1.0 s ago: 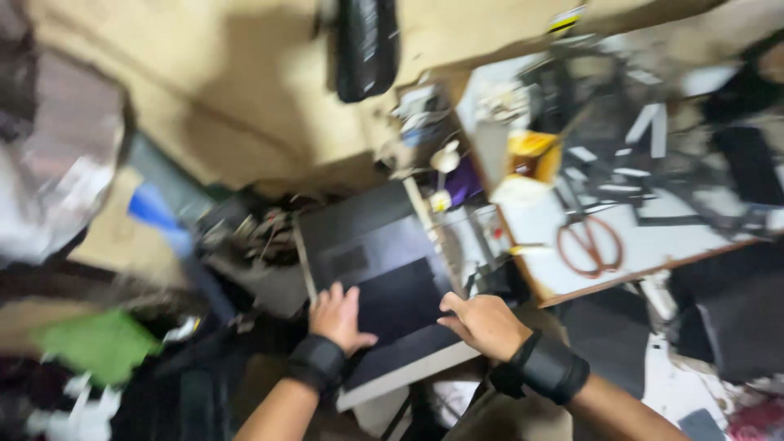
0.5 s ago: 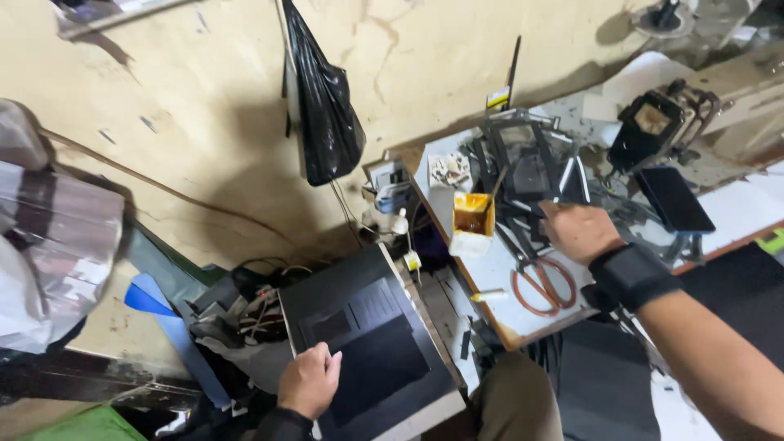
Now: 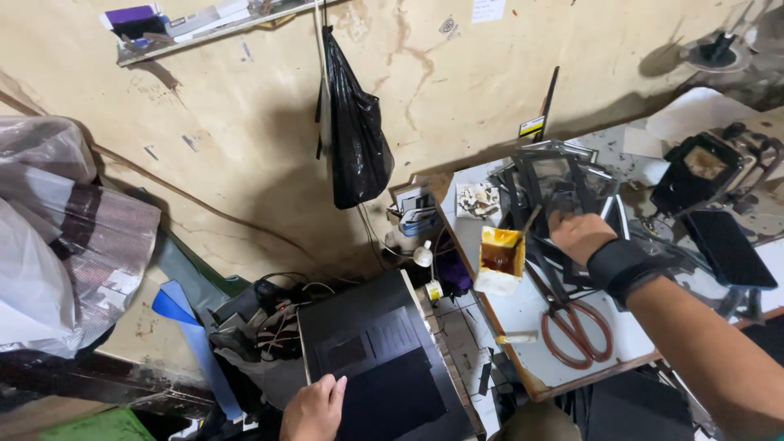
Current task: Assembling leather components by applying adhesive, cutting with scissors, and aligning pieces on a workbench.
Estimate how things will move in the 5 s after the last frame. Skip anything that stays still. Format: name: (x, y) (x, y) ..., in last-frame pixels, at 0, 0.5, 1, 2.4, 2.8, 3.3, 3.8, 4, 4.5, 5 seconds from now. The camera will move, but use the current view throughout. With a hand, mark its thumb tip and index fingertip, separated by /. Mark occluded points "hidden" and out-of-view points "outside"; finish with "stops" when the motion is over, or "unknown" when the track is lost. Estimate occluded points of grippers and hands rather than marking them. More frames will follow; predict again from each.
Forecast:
clear plastic window panel with black leather border: (559, 196) (641, 140) (487, 305) outside outside outside outside (350, 440) stops
left hand: (344, 381)/(329, 399) (356, 380)/(344, 397) (388, 390)/(378, 345) (349, 440)/(362, 432) (353, 440)/outside (359, 435)/(370, 438) (366, 430)/(374, 437) stops
right hand: (564, 227)/(556, 211) (719, 152)/(717, 117) (598, 293)/(587, 254) outside/(344, 414) outside/(344, 416) outside/(352, 412) (384, 437)/(364, 400) (386, 436)/(366, 401) stops

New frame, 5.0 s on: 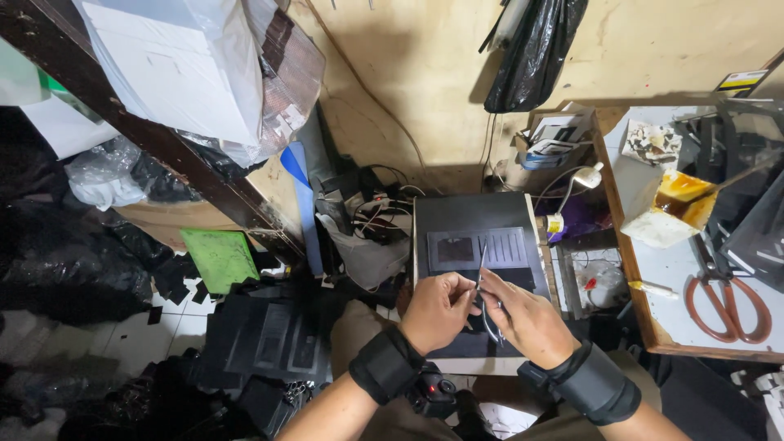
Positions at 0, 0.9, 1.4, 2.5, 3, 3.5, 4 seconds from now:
clear plastic window panel with black leather border: (481, 288) (482, 290) (489, 293) (476, 284) (475, 311) (491, 316) (492, 321)
left hand: (475, 290)/(479, 298) (476, 288)/(479, 294) (468, 287)/(470, 292) (436, 269)/(422, 234) (466, 279)/(465, 270) (493, 288)/(500, 286) (494, 293)/(502, 289)
right hand: (487, 306)/(485, 273) (487, 302)/(482, 274) (517, 290)/(521, 259) (514, 292)/(524, 253) (533, 294)/(541, 250) (507, 294)/(528, 254) (510, 293)/(525, 264)

